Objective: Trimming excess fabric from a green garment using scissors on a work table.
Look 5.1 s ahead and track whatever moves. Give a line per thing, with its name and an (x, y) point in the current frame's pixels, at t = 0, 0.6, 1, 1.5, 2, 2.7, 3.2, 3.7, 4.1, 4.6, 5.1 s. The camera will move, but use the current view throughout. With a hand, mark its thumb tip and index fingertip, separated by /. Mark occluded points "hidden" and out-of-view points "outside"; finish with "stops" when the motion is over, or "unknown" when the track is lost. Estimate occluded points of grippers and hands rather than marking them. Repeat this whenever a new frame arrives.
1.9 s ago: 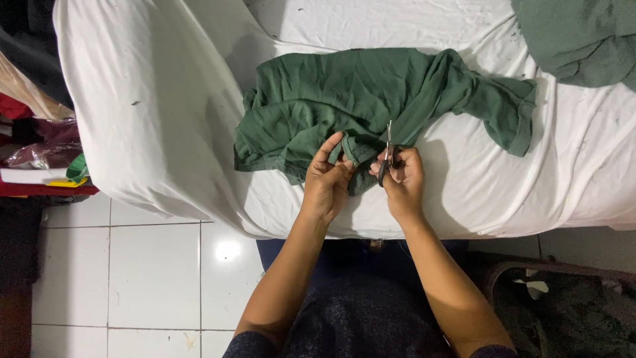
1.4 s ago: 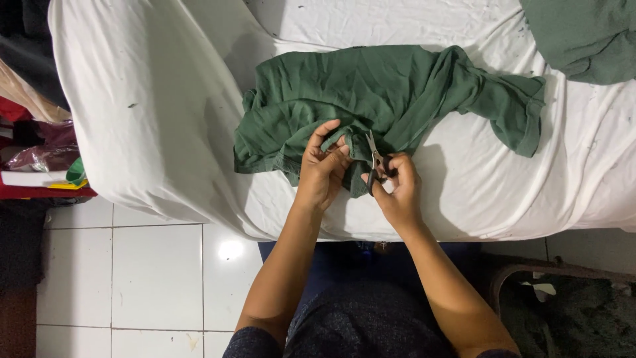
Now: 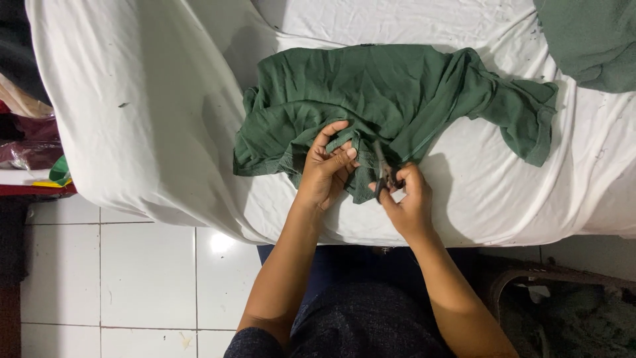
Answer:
black-handled scissors: (384, 172) (386, 167) (407, 160) (394, 169) (375, 175) (388, 164) (408, 160) (413, 159) (411, 157) (388, 167) (382, 171)
left hand: (354, 151)/(344, 125) (357, 158)/(354, 137) (352, 159)/(346, 139) (350, 155)/(347, 151) (355, 158)/(352, 149) (365, 175)/(368, 170) (359, 187)/(357, 168) (367, 193)/(353, 163) (369, 175)/(358, 154) (357, 160)/(348, 143) (352, 154)/(344, 136)
right hand: (374, 182)/(396, 182) (381, 168)/(397, 169) (393, 165)/(413, 166) (381, 180)/(409, 173) (377, 186)/(396, 176) (377, 174)/(396, 176) (388, 167)/(403, 169) (394, 165)/(409, 169) (392, 165)/(407, 168) (377, 178)/(393, 178) (383, 188)/(398, 175)

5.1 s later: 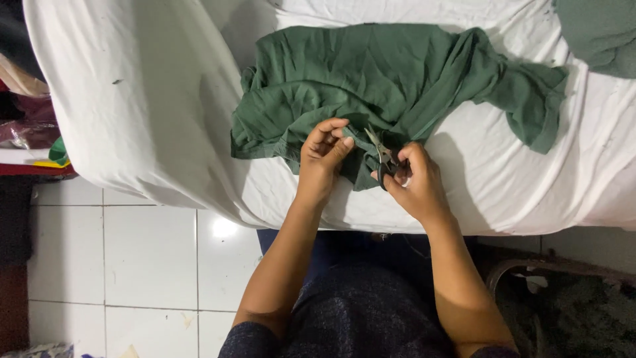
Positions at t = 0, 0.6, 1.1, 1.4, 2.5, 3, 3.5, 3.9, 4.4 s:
green garment: (383, 81) (384, 81) (385, 81) (386, 80) (388, 81) (388, 80) (387, 81) (388, 82) (398, 84)
black-handled scissors: (383, 157) (376, 159) (376, 157) (389, 154) (419, 150) (386, 170) (382, 169) (417, 164) (478, 161)
left hand: (352, 138)/(344, 120) (350, 135)/(345, 117) (351, 135)/(346, 118) (350, 137)/(345, 120) (365, 148)/(361, 147) (365, 146)/(362, 134) (365, 149)/(359, 134) (374, 162)/(359, 135) (373, 155)/(319, 102)
right hand: (383, 175)/(399, 161) (375, 175)/(396, 166) (380, 173)/(395, 167) (386, 168)/(399, 165) (397, 157)/(415, 157) (380, 187)/(403, 178) (381, 185)/(403, 179) (396, 172)/(409, 174) (444, 164)/(465, 167)

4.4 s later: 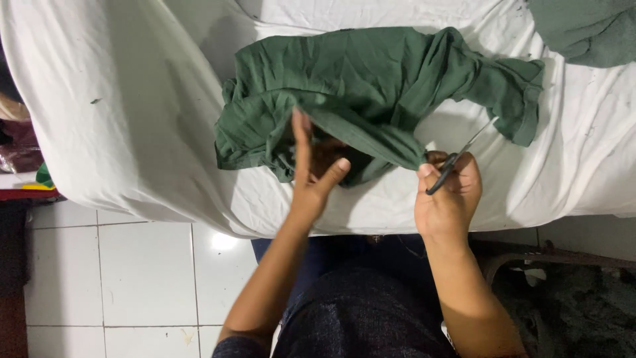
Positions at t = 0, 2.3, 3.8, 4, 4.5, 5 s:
green garment: (370, 88) (364, 94) (368, 94) (367, 95) (359, 98) (358, 99)
black-handled scissors: (454, 159) (431, 148) (402, 191) (392, 179) (393, 182) (366, 192)
left hand: (351, 160)/(293, 110) (423, 341)/(453, 335) (359, 178)/(353, 169) (356, 177)/(358, 170) (325, 177)/(320, 169) (327, 183)/(319, 177)
right hand: (422, 165)/(442, 166) (411, 147)/(427, 156) (383, 182)/(407, 183) (381, 180)/(402, 183) (377, 186)/(397, 185) (374, 215)/(388, 188)

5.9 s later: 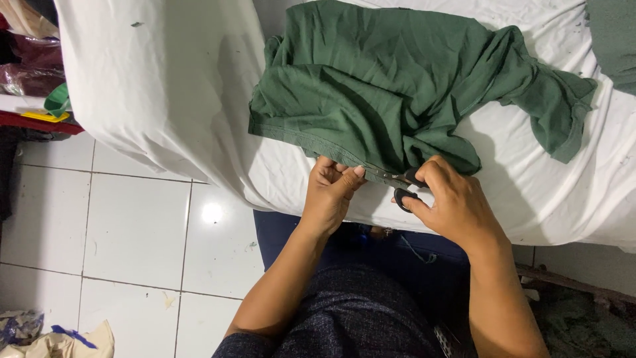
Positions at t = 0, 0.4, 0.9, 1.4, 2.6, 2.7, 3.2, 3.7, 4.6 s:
black-handled scissors: (399, 182) (402, 182) (405, 184) (401, 184) (403, 172) (405, 171) (401, 169) (398, 184) (391, 189)
left hand: (359, 173)/(349, 160) (359, 171)/(347, 162) (358, 170)/(348, 163) (358, 172)/(348, 161) (372, 179)/(359, 167) (379, 180)/(366, 165) (350, 170)/(344, 164) (348, 175)/(335, 158) (349, 177)/(328, 149)
right hand: (404, 200)/(420, 182) (406, 197)/(421, 184) (405, 203)/(424, 182) (406, 199)/(424, 185) (392, 183)/(417, 177) (385, 181)/(413, 175) (386, 181)/(411, 178) (402, 203)/(418, 180) (401, 209)/(416, 186)

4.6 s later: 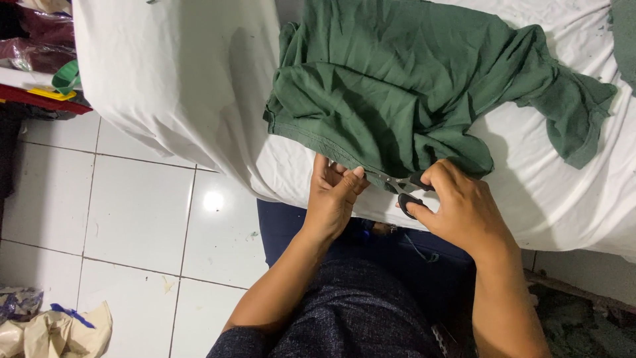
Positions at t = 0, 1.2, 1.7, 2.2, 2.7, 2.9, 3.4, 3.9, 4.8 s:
left hand: (358, 172)/(338, 143) (359, 172)/(342, 149) (360, 176)/(341, 150) (360, 177)/(339, 150) (353, 172)/(341, 149) (348, 169)/(339, 148) (352, 171)/(343, 154) (358, 172)/(347, 150) (354, 174)/(345, 155)

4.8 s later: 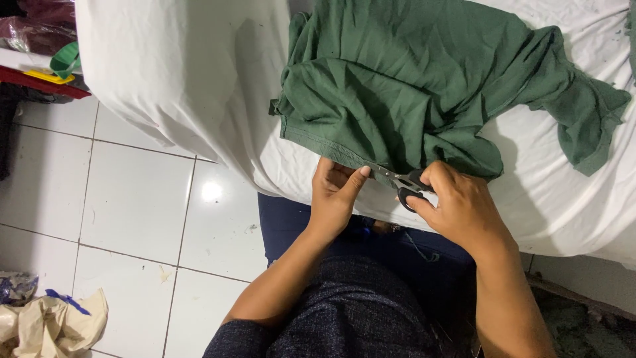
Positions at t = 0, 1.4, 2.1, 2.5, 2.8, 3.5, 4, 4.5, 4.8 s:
green garment: (429, 83) (439, 65) (437, 59) (437, 59) (436, 60) (434, 61) (443, 63) (449, 62) (450, 59)
black-handled scissors: (403, 182) (393, 115) (397, 121) (394, 118) (394, 116) (399, 116) (421, 119) (429, 141) (434, 174)
left hand: (361, 172)/(352, 152) (362, 93)/(352, 88) (356, 82)/(351, 78) (362, 90)/(355, 86) (363, 97)/(356, 92) (362, 95)/(357, 92) (364, 52)/(351, 53) (374, 85)/(361, 64) (373, 83)/(364, 67)
right hand: (408, 202)/(427, 184) (389, 133)/(412, 114) (394, 139)/(417, 123) (393, 139)/(417, 120) (401, 138)/(420, 116) (408, 135)/(425, 117) (418, 133)/(434, 123) (425, 152)/(447, 142) (430, 190)/(453, 169)

